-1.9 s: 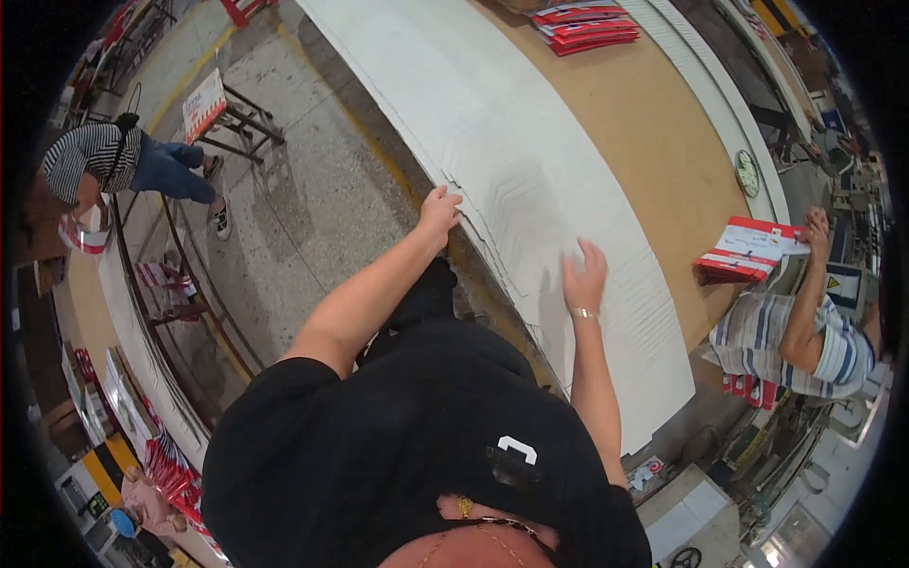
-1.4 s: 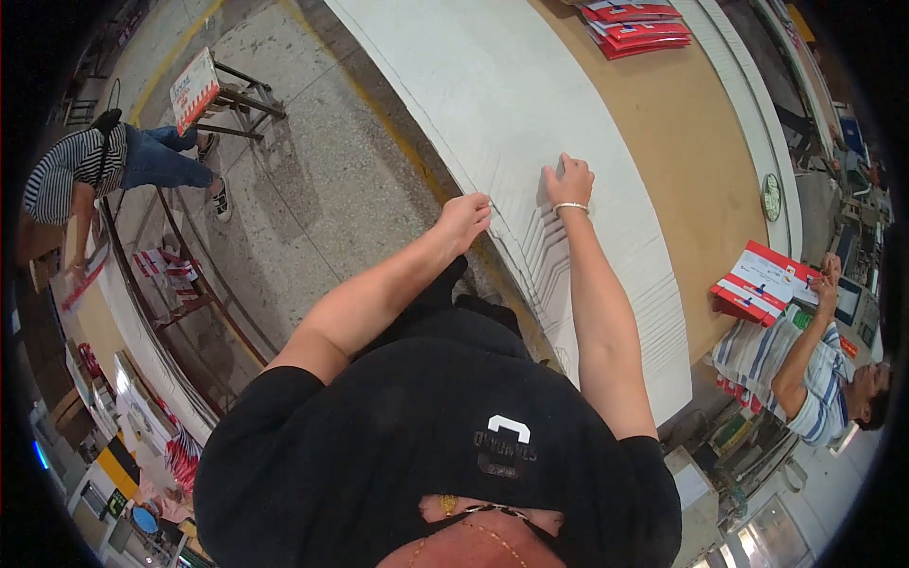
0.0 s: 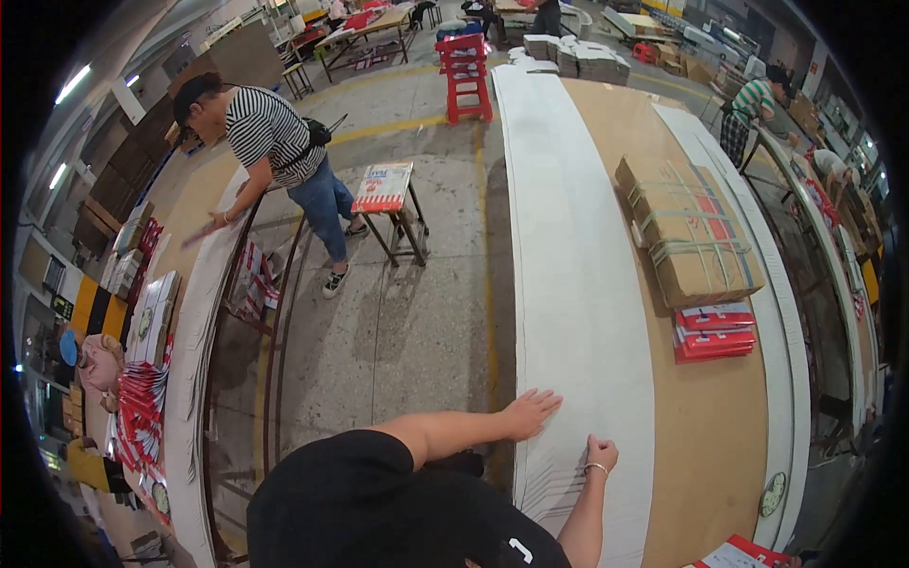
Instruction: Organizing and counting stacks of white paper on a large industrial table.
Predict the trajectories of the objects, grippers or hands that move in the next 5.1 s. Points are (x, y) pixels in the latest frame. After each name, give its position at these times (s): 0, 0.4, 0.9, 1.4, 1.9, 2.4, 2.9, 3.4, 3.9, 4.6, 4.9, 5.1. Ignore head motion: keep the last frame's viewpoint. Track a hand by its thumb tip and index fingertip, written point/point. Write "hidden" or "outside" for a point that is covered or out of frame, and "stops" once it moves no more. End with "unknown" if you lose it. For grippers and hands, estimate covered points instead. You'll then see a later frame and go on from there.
long fanned stack of white paper sheets: (579, 319) (587, 362) (591, 398) (589, 404) (589, 407) (589, 408) (591, 407) (592, 411) stops
left hand: (540, 429)/(559, 403) (538, 425)/(558, 401) (540, 426)/(561, 408) (540, 425)/(563, 415) (534, 431)/(562, 422) (533, 434)/(562, 425) (533, 437)/(561, 428) (532, 444)/(561, 435) (530, 459)/(557, 449) (532, 475)/(561, 471) stops
right hand: (591, 437)/(596, 447) (593, 435)/(598, 449) (586, 449)/(594, 459) (589, 452)/(593, 465) (586, 459)/(592, 469) (585, 463)/(593, 473) (588, 465)/(594, 475) (589, 469)/(594, 478) (581, 495)/(590, 500) (585, 492)/(593, 497) (577, 510)/(587, 514) (578, 507)/(587, 512)

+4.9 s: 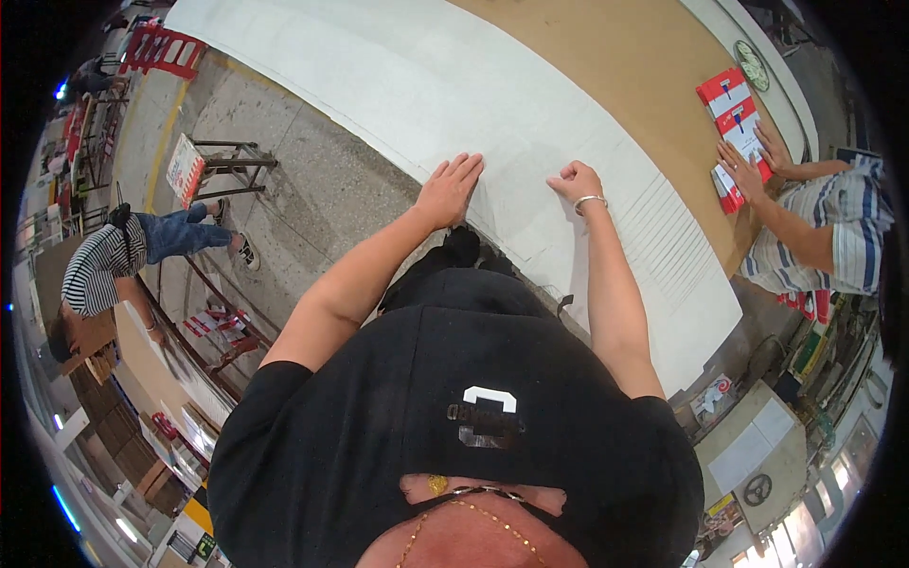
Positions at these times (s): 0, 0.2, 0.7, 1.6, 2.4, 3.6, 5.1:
long fanned stack of white paper sheets: (457, 94) (460, 93) (465, 99) (465, 100) (467, 102) (499, 129) (494, 134)
left hand: (464, 191)/(480, 163) (466, 190)/(481, 162) (478, 201)/(498, 176) (481, 203)/(503, 179) (489, 211)/(511, 186) (500, 219)/(521, 194) (565, 291)/(574, 284)
right hand: (550, 183)/(565, 179) (549, 180)/(564, 178) (552, 179)/(568, 176) (563, 194)/(577, 192) (566, 196)/(584, 193) (566, 200)/(584, 195) (677, 213)/(679, 195)

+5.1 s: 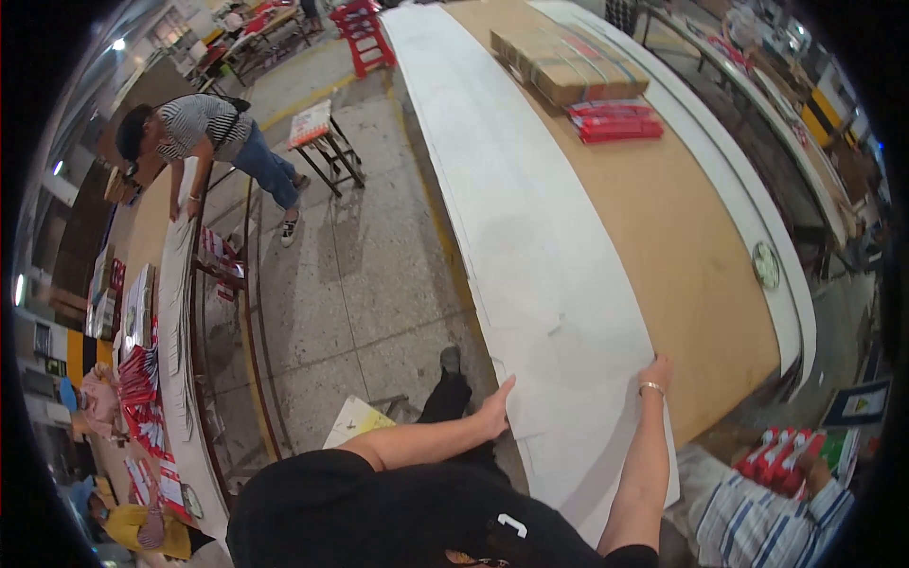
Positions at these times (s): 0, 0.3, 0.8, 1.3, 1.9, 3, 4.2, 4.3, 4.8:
long fanned stack of white paper sheets: (525, 227) (521, 203) (514, 192) (506, 174) (500, 165) (483, 136) (470, 122) (486, 131) (478, 121)
left hand: (513, 376)/(524, 384) (506, 349)/(514, 357) (500, 314)/(500, 324) (483, 266)/(481, 286) (476, 239)/(476, 257) (468, 168)/(451, 193) (462, 142)/(439, 165) (460, 147)/(440, 171) (442, 120)/(425, 141)
right hand: (648, 368)/(656, 353) (644, 351)/(650, 334) (635, 318)/(638, 305) (621, 284)/(624, 271) (614, 249)/(616, 241) (599, 196)/(605, 200) (511, 149)/(517, 154) (507, 145)/(512, 149) (486, 125)/(495, 126)

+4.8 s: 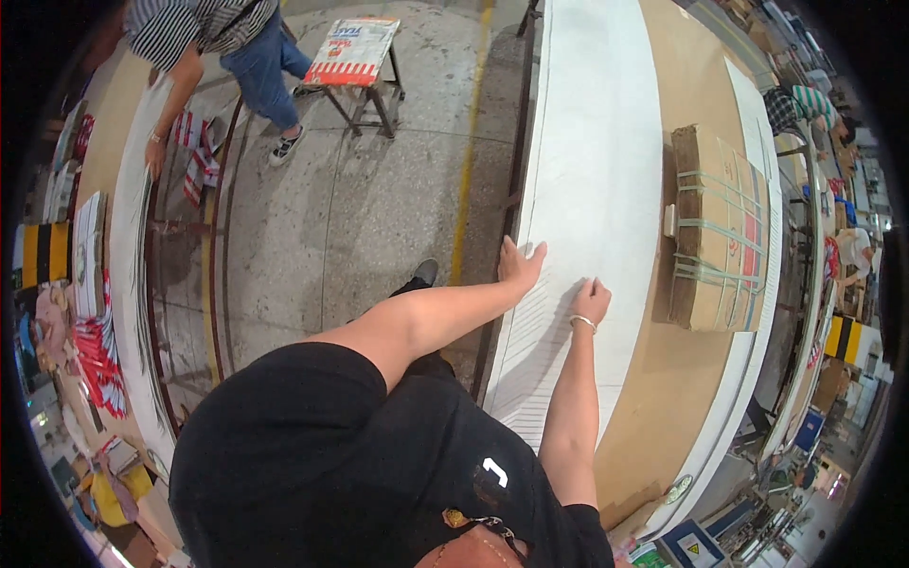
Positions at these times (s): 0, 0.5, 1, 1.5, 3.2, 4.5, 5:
long fanned stack of white paper sheets: (585, 277) (587, 241) (594, 187) (589, 178) (593, 68) (596, 45) (601, 34)
left hand: (548, 249)/(506, 240) (552, 187)/(520, 195) (556, 108)/(527, 117) (545, 99)/(537, 112) outside outside outside
right hand: (590, 283)/(597, 283) (597, 243)/(605, 244) (601, 152)/(609, 156) (602, 125)/(613, 128) (595, 1)/(601, 7) (633, 14)/(644, 21) (636, 15)/(640, 22)

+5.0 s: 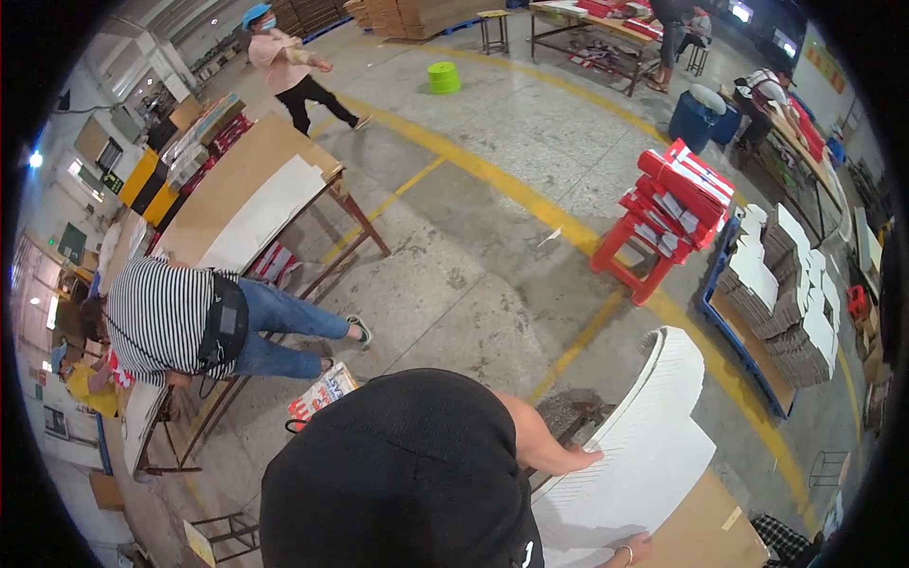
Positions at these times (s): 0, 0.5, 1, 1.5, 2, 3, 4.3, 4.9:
long fanned stack of white paper sheets: (611, 504) (603, 497) (559, 530) (576, 515) (581, 509) outside stops
left hand: (602, 454)/(576, 445) (622, 445)/(592, 427) (627, 422)/(600, 407) (653, 385)/(638, 363) (660, 388)/(646, 367) (509, 406)/(505, 400) unknown
right hand: (648, 531)/(647, 535) (641, 477)/(642, 479) (649, 460)/(657, 465) (668, 427)/(682, 432) (675, 414)/(686, 420) (419, 527)/(412, 525) (332, 445)/(335, 439) (331, 449)/(332, 448)

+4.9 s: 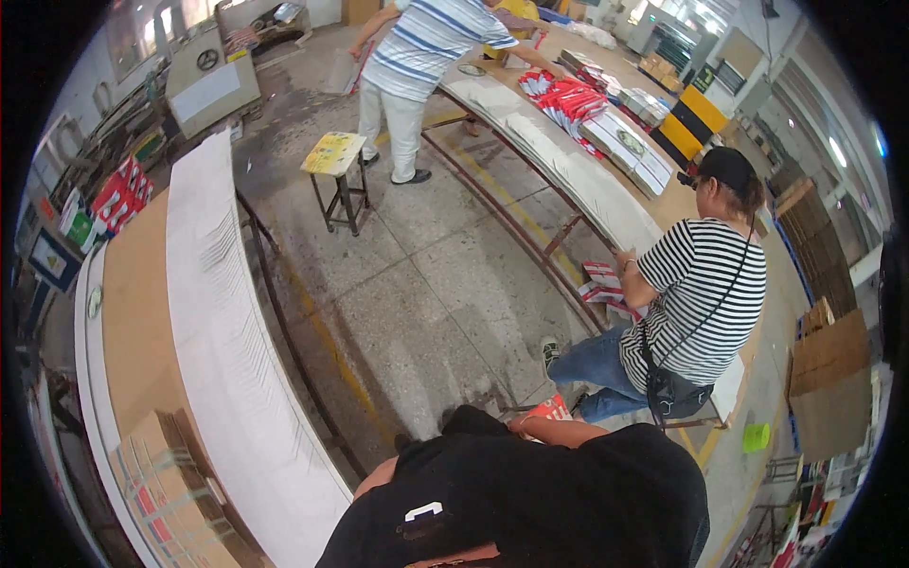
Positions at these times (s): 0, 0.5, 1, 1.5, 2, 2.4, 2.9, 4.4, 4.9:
long fanned stack of white paper sheets: (234, 376) (234, 376) (234, 376) (234, 376) (234, 376) (234, 376) (234, 376) (255, 385) (253, 390)
right hand: (515, 440)/(511, 434) (527, 391)/(526, 386) (517, 332)/(519, 329) (466, 303)/(463, 301) (458, 249)/(458, 249) (421, 241)/(421, 239) (329, 250)/(322, 249) unknown

